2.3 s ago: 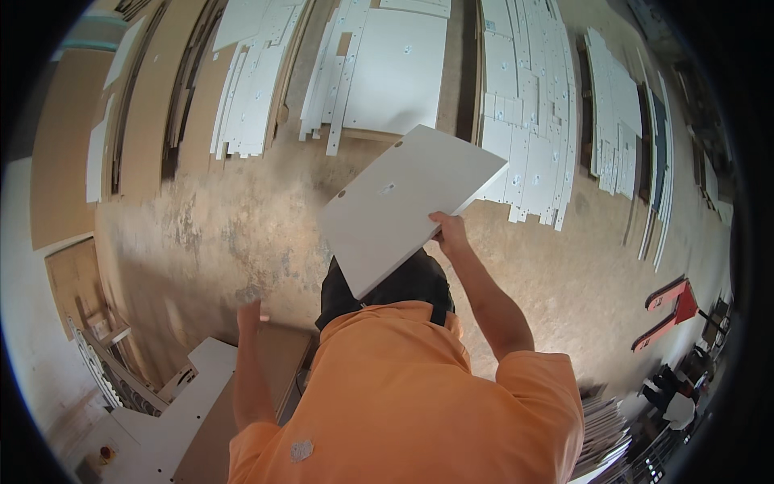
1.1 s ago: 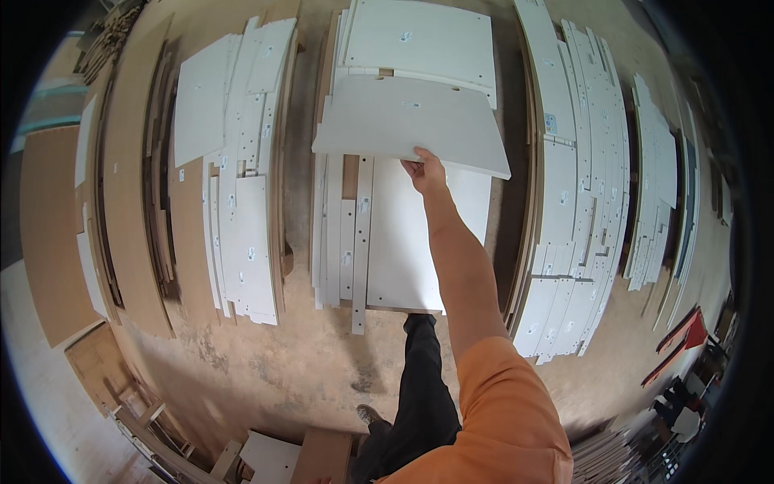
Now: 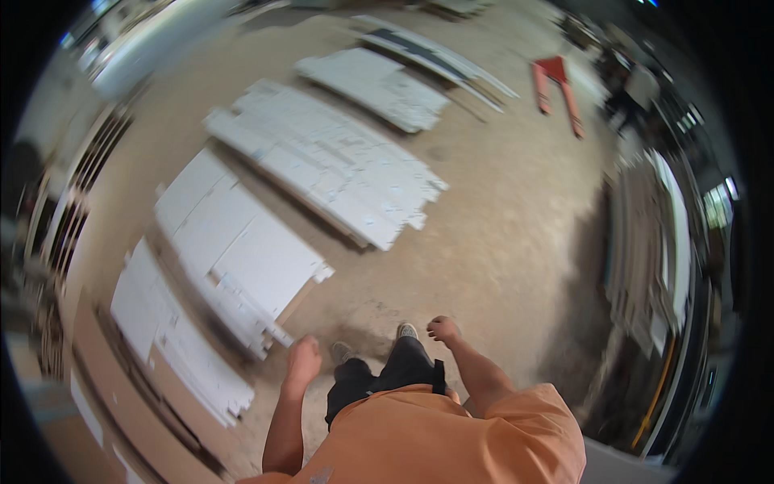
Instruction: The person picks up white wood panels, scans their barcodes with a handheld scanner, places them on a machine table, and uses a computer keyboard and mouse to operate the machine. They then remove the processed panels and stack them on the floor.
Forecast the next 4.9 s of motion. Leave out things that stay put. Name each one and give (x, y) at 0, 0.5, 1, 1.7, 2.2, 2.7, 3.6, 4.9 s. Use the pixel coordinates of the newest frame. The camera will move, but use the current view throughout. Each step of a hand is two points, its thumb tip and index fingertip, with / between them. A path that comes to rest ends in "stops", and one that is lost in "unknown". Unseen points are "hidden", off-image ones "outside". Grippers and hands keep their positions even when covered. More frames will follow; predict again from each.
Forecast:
large white rectangular panel: (669, 218) (669, 218) (669, 218) (669, 218) (630, 242) (618, 261) (611, 379) (617, 397)
black handheld barcode scanner: hidden (686, 303) (686, 303) (686, 303) (683, 302) (668, 276) (683, 349) (687, 379)
left hand: (314, 349)/(314, 347) (545, 318)/(543, 320) (617, 330)/(611, 325) (657, 328)/(652, 326) (680, 311)/(675, 305) (663, 282)/(660, 282) (676, 353)/(674, 353) (684, 378)/(682, 376)
right hand: (427, 326)/(427, 326) (521, 374)/(517, 375) (534, 394)/(533, 393) (643, 346)/(640, 345) (665, 307)/(661, 307) (660, 344)/(655, 344) (634, 452)/(626, 453) (668, 405)/(669, 409)

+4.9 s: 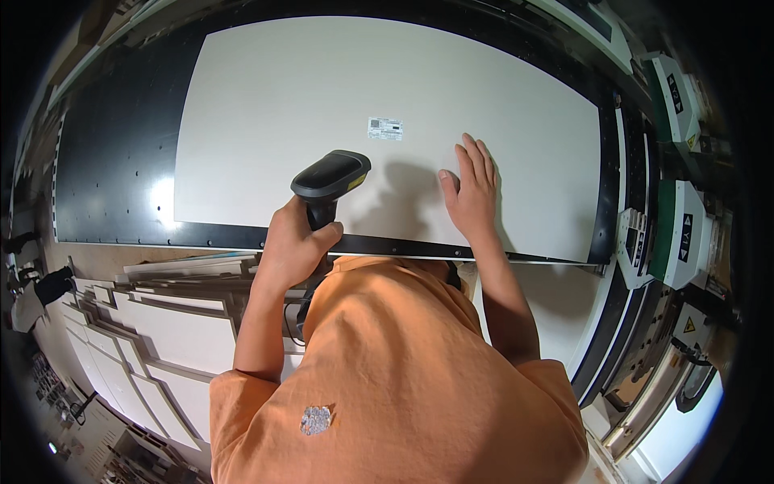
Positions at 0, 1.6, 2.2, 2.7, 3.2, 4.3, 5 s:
large white rectangular panel: (387, 136) (390, 144) (390, 144) (390, 144) (390, 144) (388, 116) (441, 117)
black handheld barcode scanner: (327, 188) (368, 150) (381, 146) (381, 146) (381, 146) (381, 146) (266, 220)
left hand: (333, 224)/(322, 213) (350, 154)/(325, 158) outside outside outside (377, 147)/(334, 130) (269, 208)/(267, 203)
right hand: (449, 172)/(461, 147) (617, 217)/(627, 224) outside outside outside (476, 131)/(496, 100) (503, 183)/(525, 163)

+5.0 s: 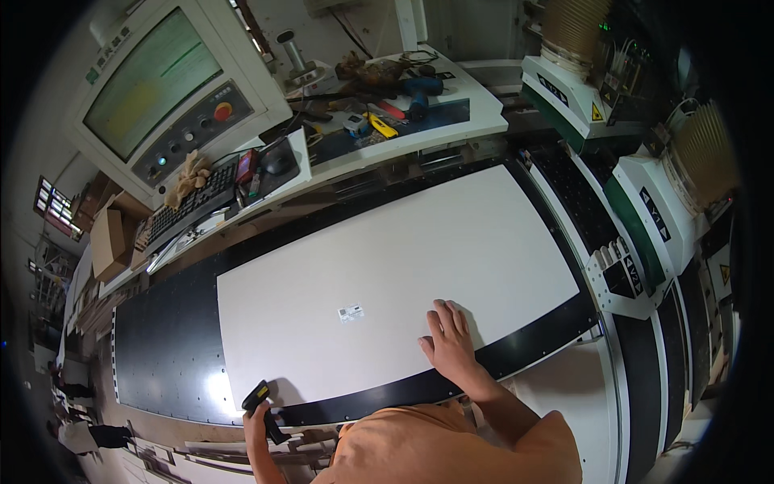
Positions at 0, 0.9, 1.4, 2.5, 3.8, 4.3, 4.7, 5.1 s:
large white rectangular panel: (393, 290) (432, 249) (400, 245) (337, 469) stops
black handheld barcode scanner: (261, 408) (305, 339) (310, 336) outside outside outside outside outside
left hand: (266, 400)/(268, 397) (304, 334)/(307, 343) (318, 330)/(322, 338) outside outside outside outside outside
right hand: (426, 334)/(435, 309) (489, 260)/(496, 247) (502, 250)/(504, 240) outside/(258, 483) outside outside outside outside

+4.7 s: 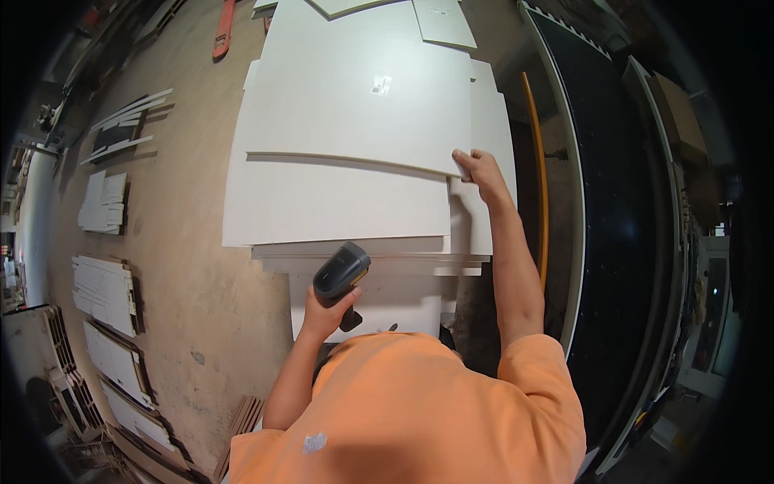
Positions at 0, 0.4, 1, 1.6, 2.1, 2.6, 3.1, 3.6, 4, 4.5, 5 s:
black handheld barcode scanner: (341, 278) (351, 322) (454, 408) (468, 343) (468, 195) (485, 211) stops
square white panel: (363, 91) (478, 411) (547, 450) (576, 444) (606, 418) (616, 383) (628, 388) (629, 393) (634, 382) (615, 315) (629, 294)
yellow air blow gun: hidden (500, 430) (500, 430) (500, 430) (500, 430) (495, 428) (483, 463) (537, 460) (549, 449) (494, 476) (493, 435)
left hand: (355, 294)/(350, 287) (360, 345)/(360, 322) (457, 414)/(456, 395) (477, 342)/(462, 338) (478, 188)/(462, 180) (536, 325)/(517, 330) (553, 307)/(540, 312) (547, 337)/(535, 339) (546, 340)/(534, 343) (542, 226)/(531, 236) (544, 245)/(541, 240)
right hand: (455, 154)/(458, 166) (481, 340)/(474, 318) (478, 418)/(484, 401) (518, 435)/(525, 414) (527, 411)/(533, 398) (476, 409)/(472, 415) (479, 457)/(477, 455) (516, 467)/(510, 448) (525, 456)/(515, 442) (485, 477)/(484, 469) (536, 474)/(537, 480)

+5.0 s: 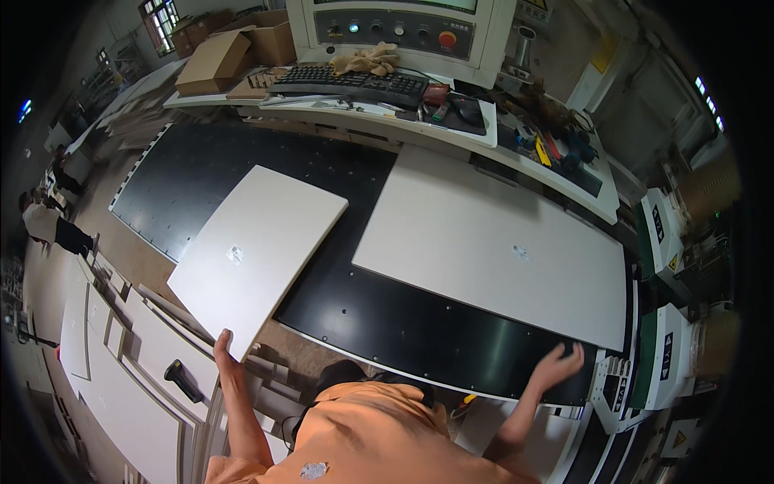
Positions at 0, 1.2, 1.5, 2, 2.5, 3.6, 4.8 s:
large white rectangular panel: (502, 248) (502, 248) (351, 292) (336, 262) (294, 241) (354, 264) (375, 310)
square white panel: (252, 254) (352, 253) (457, 271) (553, 291) (571, 261) (586, 266) (598, 303)
left hand: (223, 330)/(229, 324) (321, 342)/(326, 334) (329, 295)/(325, 292) (245, 254)/(241, 250) (264, 253)/(260, 256) (329, 281)/(317, 269) (273, 377)/(277, 391)
right hand: (560, 348)/(572, 347) (421, 265)/(404, 264) (484, 317)/(481, 308) (554, 332)/(548, 331) (507, 293)/(536, 298) (546, 321)/(565, 312) (532, 345)/(546, 350)

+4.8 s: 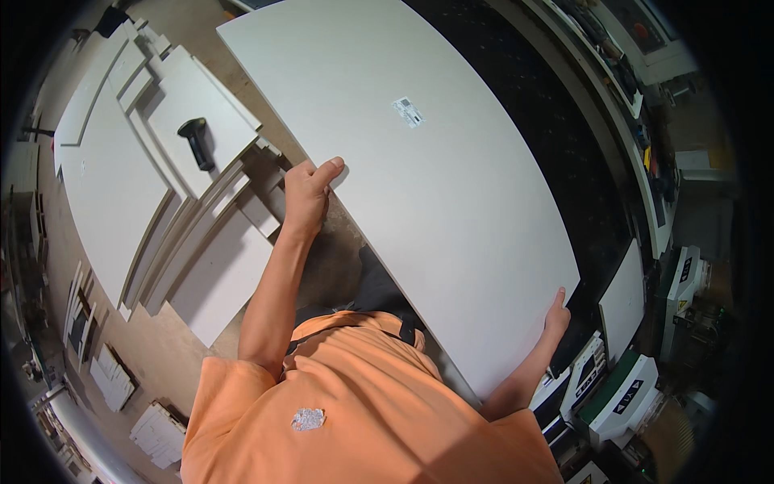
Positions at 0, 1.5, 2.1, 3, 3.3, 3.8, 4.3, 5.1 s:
large white rectangular panel: (429, 169) (202, 478) outside outside outside outside outside outside
left hand: (336, 160)/(327, 180) outside outside outside outside outside outside outside
right hand: (557, 290)/(558, 305) (113, 389)/(117, 373) (188, 474)/(178, 462) outside outside outside outside outside

